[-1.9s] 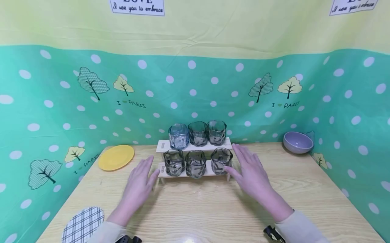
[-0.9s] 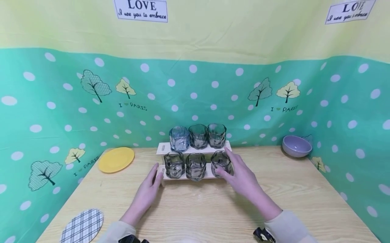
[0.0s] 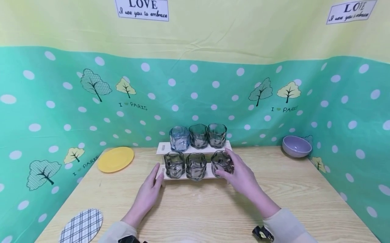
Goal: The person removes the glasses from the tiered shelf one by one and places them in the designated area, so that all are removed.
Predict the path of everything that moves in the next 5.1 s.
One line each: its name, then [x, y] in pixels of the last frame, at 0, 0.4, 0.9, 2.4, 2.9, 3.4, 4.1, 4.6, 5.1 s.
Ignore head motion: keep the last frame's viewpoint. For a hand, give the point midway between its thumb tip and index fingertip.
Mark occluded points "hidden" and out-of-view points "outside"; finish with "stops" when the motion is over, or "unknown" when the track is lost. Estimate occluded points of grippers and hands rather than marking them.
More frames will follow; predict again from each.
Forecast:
smoky gray glass tumbler: [222, 164] [222, 164] [222, 165] [247, 150] [251, 148] [249, 152] [249, 155] stops
right hand: [220, 159] [221, 160] [220, 161] [246, 145] [250, 145] [249, 148] [248, 151] stops

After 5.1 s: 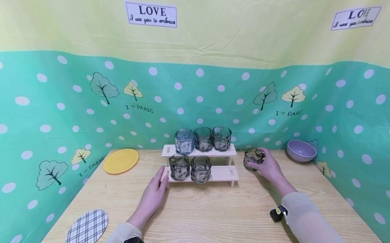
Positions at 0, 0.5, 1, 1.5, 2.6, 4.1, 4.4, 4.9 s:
right hand: [254, 156] [254, 156] [247, 150] [233, 151] [203, 160] [198, 165] stops

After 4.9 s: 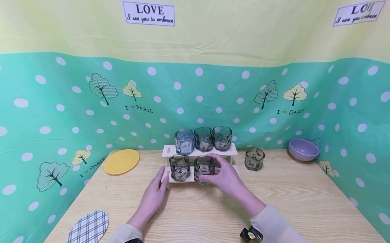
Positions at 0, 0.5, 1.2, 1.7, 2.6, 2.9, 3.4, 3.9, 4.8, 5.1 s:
smoky gray glass tumbler: [204, 170] [216, 170] [242, 159] [260, 151] [278, 151] [278, 154] [276, 159] [275, 161] stops
right hand: [201, 166] [214, 166] [241, 154] [260, 145] [280, 146] [282, 149] [279, 154] [277, 156] [277, 153] [270, 146]

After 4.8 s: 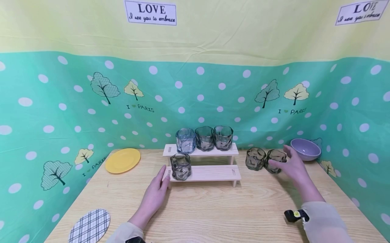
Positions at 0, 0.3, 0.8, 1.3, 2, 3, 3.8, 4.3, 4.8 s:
right hand: [278, 153] [272, 145] [247, 142] [219, 147] [188, 158] [180, 163] [179, 167] stops

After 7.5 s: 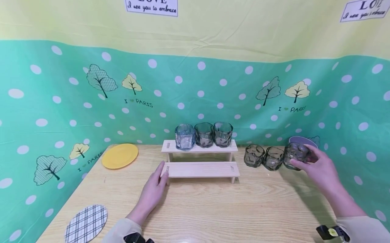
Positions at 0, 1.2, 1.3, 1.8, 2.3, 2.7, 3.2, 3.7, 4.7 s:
smoky gray glass tumbler: [296, 156] [296, 162] stops
right hand: [298, 153] [299, 159] [299, 159] [299, 160] [299, 161] [297, 152] [279, 140] [256, 132] [223, 128]

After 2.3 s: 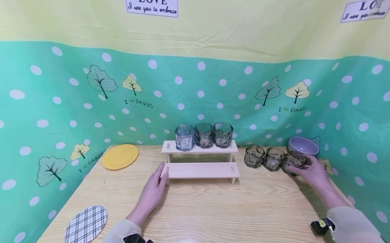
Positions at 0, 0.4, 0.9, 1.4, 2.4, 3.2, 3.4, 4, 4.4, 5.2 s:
gray-green glass tumbler: [223, 135] [223, 135] [223, 135] [223, 135] [223, 135] [223, 135] [223, 135] [225, 137] [228, 140] [248, 151]
right hand: [299, 161] [297, 153] [280, 141] [257, 133] [223, 129] [221, 130] [221, 129] [222, 132] [226, 135] [245, 144]

